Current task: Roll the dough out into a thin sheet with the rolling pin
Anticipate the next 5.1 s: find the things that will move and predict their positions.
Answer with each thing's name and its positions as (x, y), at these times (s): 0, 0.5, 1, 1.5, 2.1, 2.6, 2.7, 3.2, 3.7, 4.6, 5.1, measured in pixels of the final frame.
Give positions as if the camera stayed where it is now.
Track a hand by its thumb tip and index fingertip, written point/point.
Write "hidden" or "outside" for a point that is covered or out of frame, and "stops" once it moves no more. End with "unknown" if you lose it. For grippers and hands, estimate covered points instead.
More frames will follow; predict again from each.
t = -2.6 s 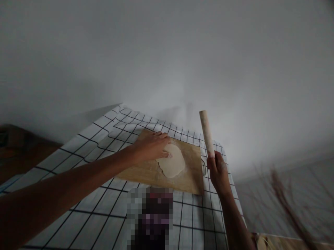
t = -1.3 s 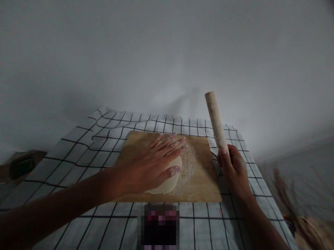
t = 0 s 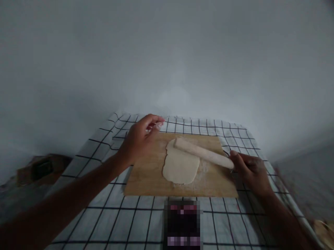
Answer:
wooden rolling pin: (206, 154) (195, 165) (197, 147) (198, 163) (195, 143) (198, 170) (198, 169) (199, 142) (199, 167) (218, 138) (224, 131)
left hand: (163, 127)/(167, 126) (184, 153)/(185, 139) (187, 132)/(186, 126) (189, 158)/(191, 143) (186, 127)/(183, 117) (189, 172)/(192, 152) (189, 175)/(192, 154) (188, 128)/(187, 121) (192, 176)/(199, 155) (190, 142)/(195, 139) (181, 157)/(187, 150)
right hand: (233, 155)/(241, 172) (221, 158)/(216, 155) (213, 134)/(208, 134) (220, 166)/(213, 151) (205, 127)/(201, 125) (221, 178)/(214, 158) (220, 178)/(213, 158) (209, 126)/(205, 126) (222, 176)/(215, 161) (231, 148)/(233, 149) (240, 143)/(241, 149)

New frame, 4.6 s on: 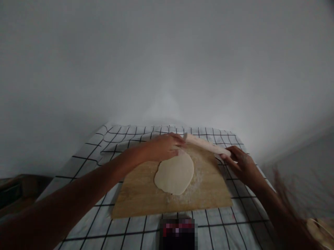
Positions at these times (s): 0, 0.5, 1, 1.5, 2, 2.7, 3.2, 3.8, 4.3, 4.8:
wooden rolling pin: (209, 146) (214, 139) (220, 136) (225, 139) (230, 137) (220, 134) (204, 152) (183, 179) (183, 182) (181, 195)
flat sheet of dough: (175, 172) (169, 176) (181, 167) (177, 176) (180, 171) (172, 169) (174, 171) stops
left hand: (181, 152)/(186, 148) (173, 169)/(179, 160) (180, 154)/(178, 148) (190, 160)/(197, 149) (181, 161)/(182, 149) (170, 151)/(167, 154) (162, 143)/(162, 145) (170, 166)/(173, 151) (170, 168)/(175, 151) (167, 186)/(173, 165)
right hand: (221, 155)/(223, 156) (229, 150)/(230, 155) (234, 151)/(235, 156) (236, 150)/(236, 160) (238, 149)/(237, 158) (237, 149)/(234, 159) (221, 159)/(229, 170) (200, 175)/(204, 171) (206, 181)/(200, 166) (205, 205)/(201, 184)

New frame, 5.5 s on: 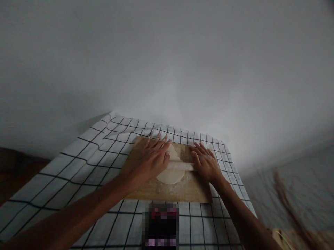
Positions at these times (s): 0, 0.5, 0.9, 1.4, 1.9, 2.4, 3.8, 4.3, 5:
wooden rolling pin: (178, 166) (175, 183) (176, 157) (177, 173) (195, 165) (215, 142) (217, 150) (173, 176) (176, 169)
left hand: (167, 153)/(171, 142) (167, 179)/(172, 161) (167, 142)/(167, 133) (169, 166)/(174, 152) (159, 150)/(169, 147) (179, 166)/(178, 159) (169, 155)/(175, 146) (164, 170)/(167, 156) (164, 159)/(167, 149)
right hand: (194, 153)/(190, 147) (196, 185)/(194, 168) (188, 138)/(186, 137) (195, 171)/(193, 159) (213, 178)/(211, 171) (220, 159)/(215, 162) (213, 170)/(213, 169) (188, 168)/(193, 164) (193, 160)/(190, 152)

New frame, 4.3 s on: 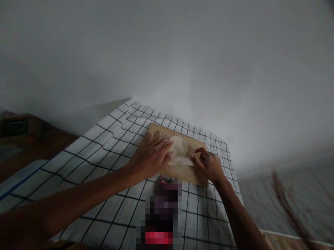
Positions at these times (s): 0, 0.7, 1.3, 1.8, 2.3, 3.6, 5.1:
wooden rolling pin: (178, 160) (181, 156) (181, 151) (180, 151) (177, 164) (182, 159) (180, 150)
left hand: (173, 152)/(176, 143) (173, 145)/(176, 138) (176, 136)/(177, 129) (173, 139)/(177, 131) (167, 166)/(174, 153) (171, 158)/(177, 147) (176, 144)/(181, 136)
right hand: (192, 156)/(195, 154) (197, 151)/(194, 144) (196, 140)/(193, 138) (195, 144)/(192, 139) (190, 173)/(189, 165) (196, 168)/(194, 159) (191, 156)/(190, 150)

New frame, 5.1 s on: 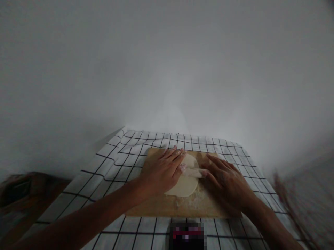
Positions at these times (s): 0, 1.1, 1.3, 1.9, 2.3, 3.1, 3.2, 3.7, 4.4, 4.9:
wooden rolling pin: (190, 172) (190, 191) (195, 185) (195, 181) (191, 188) (215, 156) (222, 150) (225, 149) (225, 149) (228, 148)
flat sheet of dough: (182, 176) (182, 176) (182, 176) (182, 176) (182, 176) (182, 176) (182, 176) (175, 181) (202, 172) (189, 175)
left hand: (182, 166)/(187, 154) (188, 171)/(193, 160) (197, 162)/(197, 155) (194, 159)/(195, 149) (184, 174)/(189, 160) (178, 159)/(180, 158) (185, 161)/(191, 159) (184, 170)/(185, 158) (212, 155)/(202, 155) (169, 169)/(159, 175)
right hand: (206, 176)/(202, 168) (205, 206)/(201, 204) (211, 193)/(202, 189) (210, 189)/(204, 171) (204, 198)/(201, 179) (225, 174)/(228, 176) (230, 168)/(232, 172) (232, 165)/(232, 171) (232, 165)/(233, 172) (235, 163)/(236, 171)

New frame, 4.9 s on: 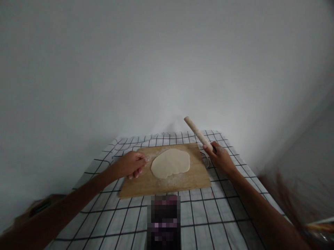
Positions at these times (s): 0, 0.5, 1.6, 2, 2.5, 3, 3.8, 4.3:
wooden rolling pin: (200, 135) (199, 137) (192, 142) (191, 142) (192, 141) (186, 165) (187, 156) (187, 159)
flat sheet of dough: (171, 163) (173, 161) (162, 165) stops
left hand: (152, 161)/(145, 167) (183, 168)/(190, 157) (168, 145)/(173, 142) (166, 164)/(172, 151) (164, 164)/(166, 152) (156, 156)/(163, 148) (183, 138)/(184, 136) (180, 145)/(182, 142)
right hand: (205, 146)/(210, 153) (204, 148)/(210, 155) (200, 152)/(206, 158) (200, 153)/(205, 158) (200, 153)/(203, 154) (199, 157)/(213, 167) (204, 149)/(212, 158) (202, 151)/(211, 161)

